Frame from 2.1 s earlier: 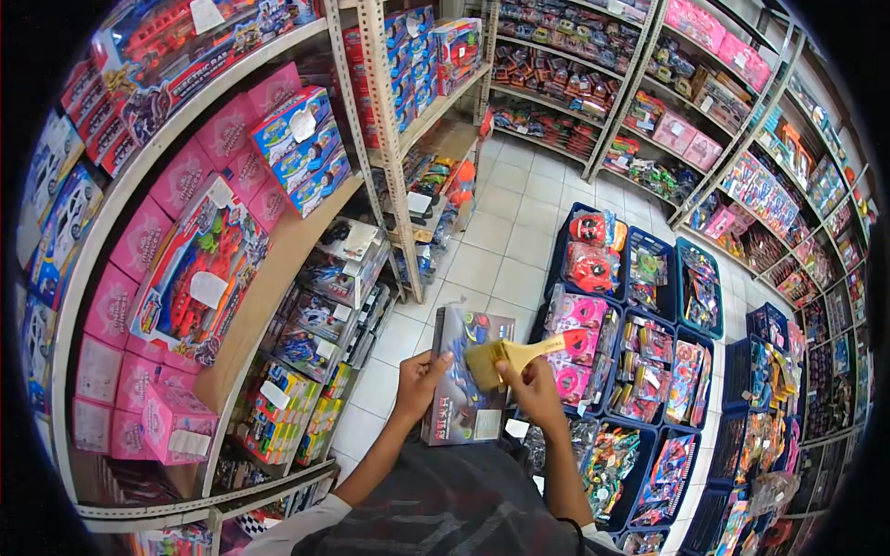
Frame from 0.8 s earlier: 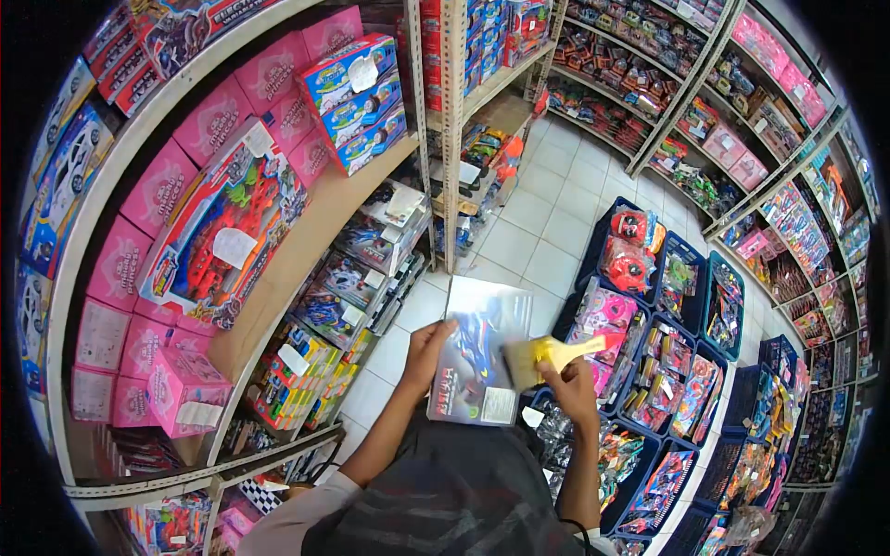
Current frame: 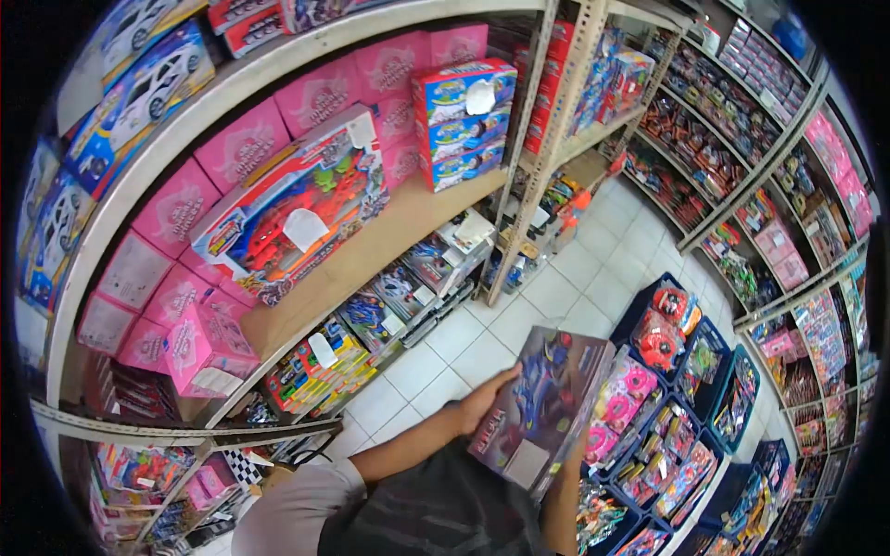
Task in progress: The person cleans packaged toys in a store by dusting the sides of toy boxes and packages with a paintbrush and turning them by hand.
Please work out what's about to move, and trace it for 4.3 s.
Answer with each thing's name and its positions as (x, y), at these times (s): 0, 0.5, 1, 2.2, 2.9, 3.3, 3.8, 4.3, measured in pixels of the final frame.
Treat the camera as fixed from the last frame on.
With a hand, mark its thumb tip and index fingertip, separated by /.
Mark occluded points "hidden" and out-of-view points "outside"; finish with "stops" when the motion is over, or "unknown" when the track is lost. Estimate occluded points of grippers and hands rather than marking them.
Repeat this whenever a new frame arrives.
wooden paintbrush with red tip: (570, 404) (550, 400) (553, 379) (529, 380) (527, 402) (550, 385) (590, 395) (540, 419)
gray Racer toy car box: (542, 410) (506, 373) hidden hidden (476, 361) (488, 389) (509, 402) (502, 391)
left hand: (516, 363)/(540, 380) (510, 407)/(522, 390) unknown
right hand: (587, 409)/(565, 397) (538, 405)/(537, 410) (536, 393)/(537, 397) (515, 391)/(520, 400) (515, 411)/(519, 415) (535, 394)/(537, 400) (575, 401)/(577, 403) (528, 429)/(532, 416)

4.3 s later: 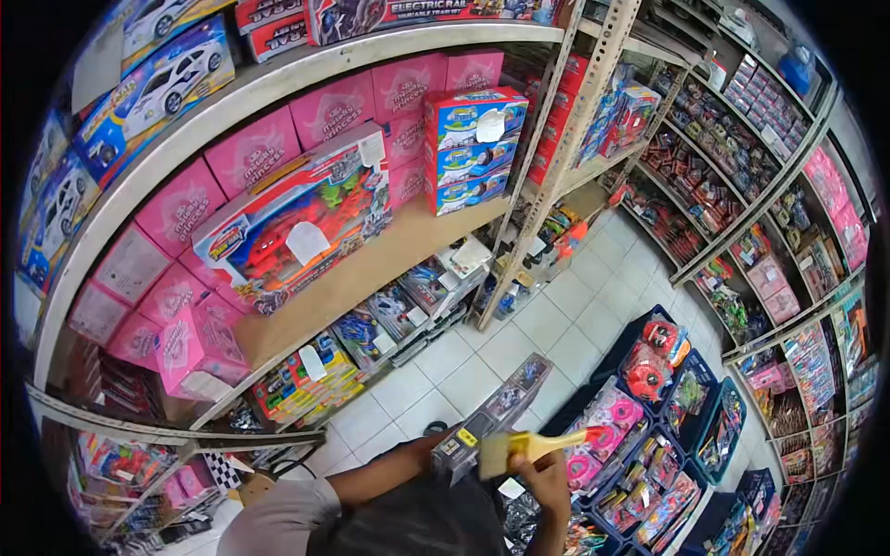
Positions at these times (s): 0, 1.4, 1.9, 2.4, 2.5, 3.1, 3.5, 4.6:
wooden paintbrush with red tip: (528, 446) (529, 416) (498, 429) (514, 423) (510, 428) (531, 418) (590, 403) (583, 350)
gray Racer toy car box: (491, 417) (468, 397) (465, 399) (475, 401) (477, 400) (491, 402) (538, 406) (536, 352)
left hand: (490, 431)/(509, 430) (467, 385)/(502, 393) (461, 393)/(496, 400) (490, 428)/(504, 407) (497, 424)/(511, 404) (489, 401)/(516, 413) (525, 388)/(539, 415) (517, 384)/(544, 383)
right hand: (516, 455)/(521, 443) (507, 430)/(509, 423) (486, 442)/(490, 430) (501, 433)/(504, 423) (498, 438)/(500, 427) (520, 427)/(519, 420) (589, 405)/(576, 405) (580, 357)/(572, 363)

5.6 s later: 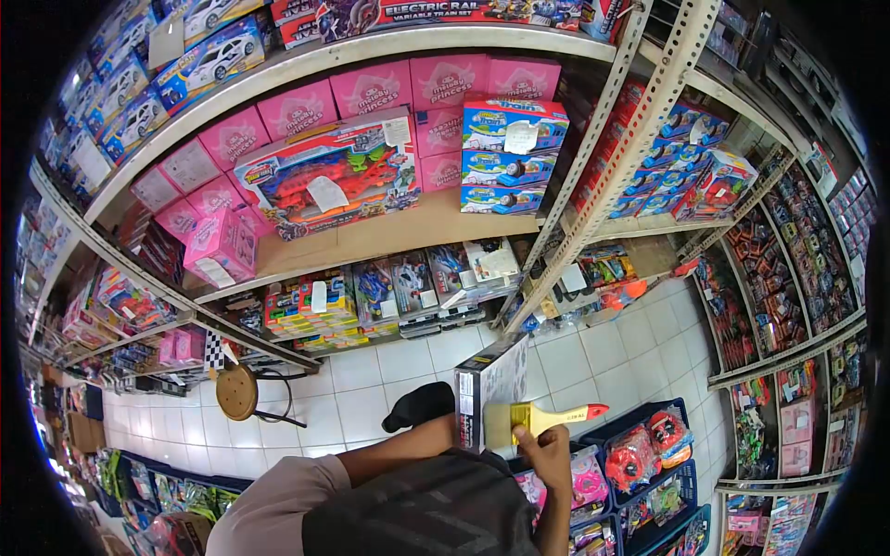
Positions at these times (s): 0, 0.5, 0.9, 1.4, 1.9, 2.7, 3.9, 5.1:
wooden paintbrush with red tip: (533, 420) (531, 407) (484, 385) (414, 379) (417, 380) (391, 373) (400, 382) (416, 380)
gray Racer toy car box: (492, 391) (481, 384) (428, 345) (389, 332) (391, 326) (383, 331) (378, 352) (388, 353)
left hand: (504, 397)/(523, 412) (486, 382)/(508, 398) (445, 386)/(458, 404) (398, 360)/(410, 377) (390, 345)/(403, 358) (392, 361)/(406, 367) (391, 376)/(403, 389) (401, 359)/(415, 375)
right hand: (517, 428)/(525, 436) (515, 417)/(520, 426) (467, 392)/(459, 400) (398, 386)/(393, 385) (394, 378)/(395, 377) (377, 375)/(383, 366) (378, 382)/(386, 384) (394, 384)/(396, 397)

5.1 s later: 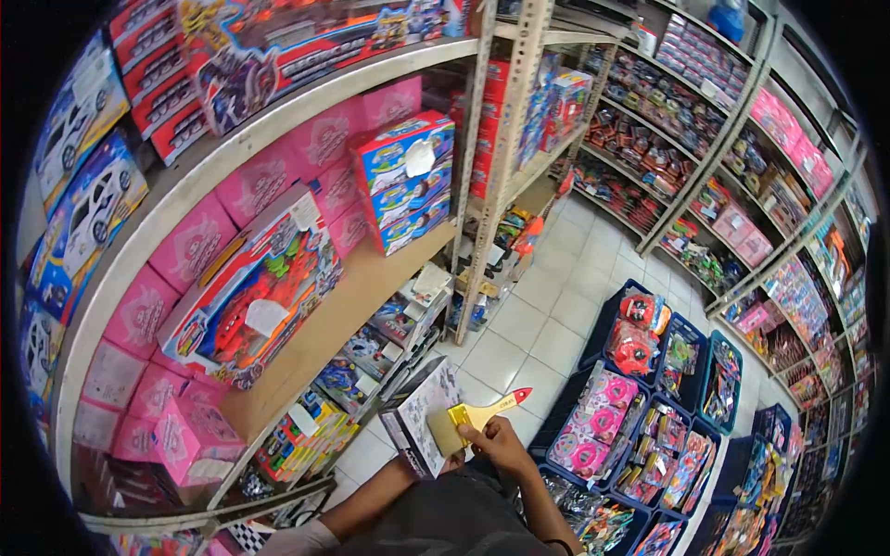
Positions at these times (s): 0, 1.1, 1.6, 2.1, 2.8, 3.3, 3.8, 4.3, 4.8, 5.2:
wooden paintbrush with red tip: (473, 416) (566, 521) (562, 537) (548, 511) (562, 509) (597, 504) (624, 464) (635, 433) (601, 418) (596, 409)
gray Racer toy car box: (424, 416) (377, 361) (379, 352) (373, 348) hidden hidden hidden hidden hidden hidden
left hand: (435, 413)/(460, 414) (362, 362)/(360, 371) (364, 350)/(351, 346) (434, 434)/(426, 421) (807, 390)/(757, 293) (761, 343)/(735, 329) (431, 442)/(425, 446) (553, 307)/(550, 309) (520, 345)/(514, 348) (556, 376)/(549, 374)
right hand: (461, 433)/(467, 442) (556, 515)/(556, 518) (549, 531)/(551, 535) (542, 506)/(541, 513) (559, 505)/(554, 509) (596, 499)/(591, 505) (629, 461)/(615, 468) (637, 430)/(631, 438) (610, 412)/(601, 414) (601, 404)/(594, 405)

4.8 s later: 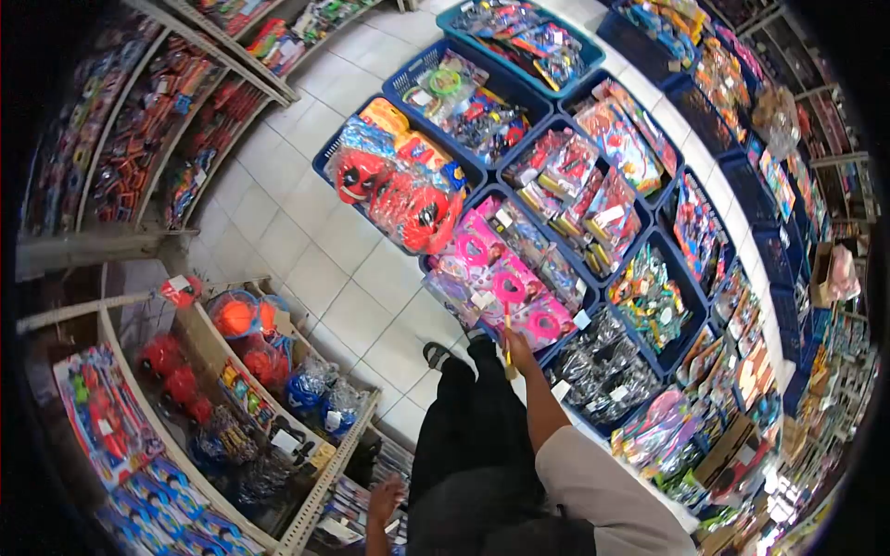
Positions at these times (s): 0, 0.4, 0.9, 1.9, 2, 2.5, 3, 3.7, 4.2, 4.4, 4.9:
wooden paintbrush with red tip: (508, 350) (491, 321) (504, 256) (508, 329) (513, 290) (508, 273) (514, 336) (478, 356) (497, 401) (482, 447) (482, 529)
dark toy car box: (519, 232) (519, 232) (516, 229) (487, 297) (502, 261) (512, 227) (512, 227) (512, 227) (512, 227) (512, 227) hidden
colorful purple toy car box: (459, 297) (459, 297) (459, 297) (459, 297) (459, 297) (459, 297) (459, 297) (442, 317) (444, 393) (430, 449) (436, 538)
left hand: (395, 483)/(398, 481) (436, 456)/(432, 452) (491, 447)/(491, 446) (457, 431)/(460, 428) (483, 444)/(482, 441) (493, 448)/(491, 448) (500, 446)/(496, 447) (505, 445)/(501, 447) (467, 460)/(467, 456) (443, 474)/(450, 466) outside/(442, 544)
right hand: (504, 329)/(502, 345) (485, 311)/(485, 320) (519, 234)/(505, 242) (502, 311)/(500, 316) (510, 277)/(506, 282) (514, 256)/(503, 256) (506, 330)/(504, 323) (468, 341)/(465, 341) (479, 407)/(486, 393) (466, 458)/(475, 440) (472, 536)/(475, 527)

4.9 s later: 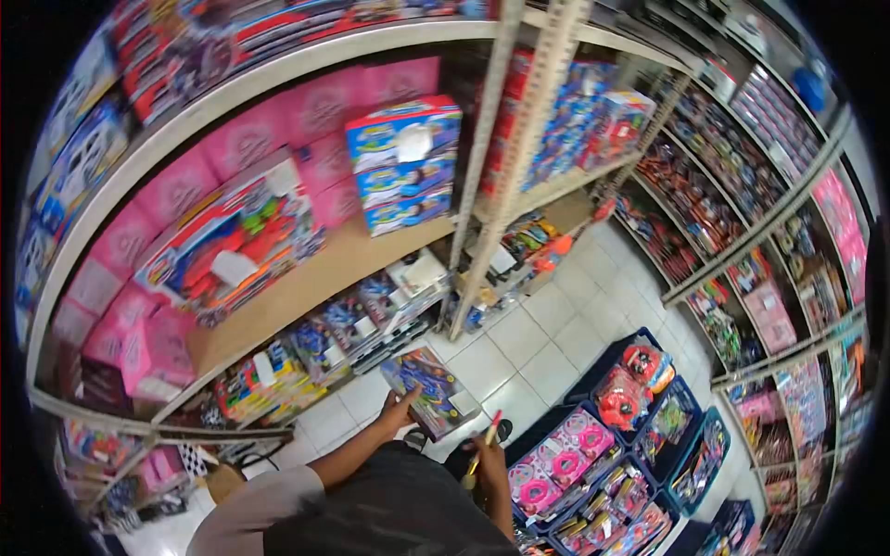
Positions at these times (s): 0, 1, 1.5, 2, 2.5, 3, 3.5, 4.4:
wooden paintbrush with red tip: (483, 448) (501, 427) (499, 460) (482, 459) (501, 483) stops
colorful purple toy car box: (430, 391) (456, 416) (463, 430) (453, 445) (488, 463) stops
left hand: (419, 391)/(410, 392) (444, 404)/(445, 404) (448, 417)/(451, 415) (432, 448)/(428, 416) outside outside outside/(266, 554) outside
right hand: (476, 437)/(474, 439) (490, 426)/(502, 420) (496, 454)/(512, 442) (472, 458)/(481, 447) (501, 478)/(506, 469) stops

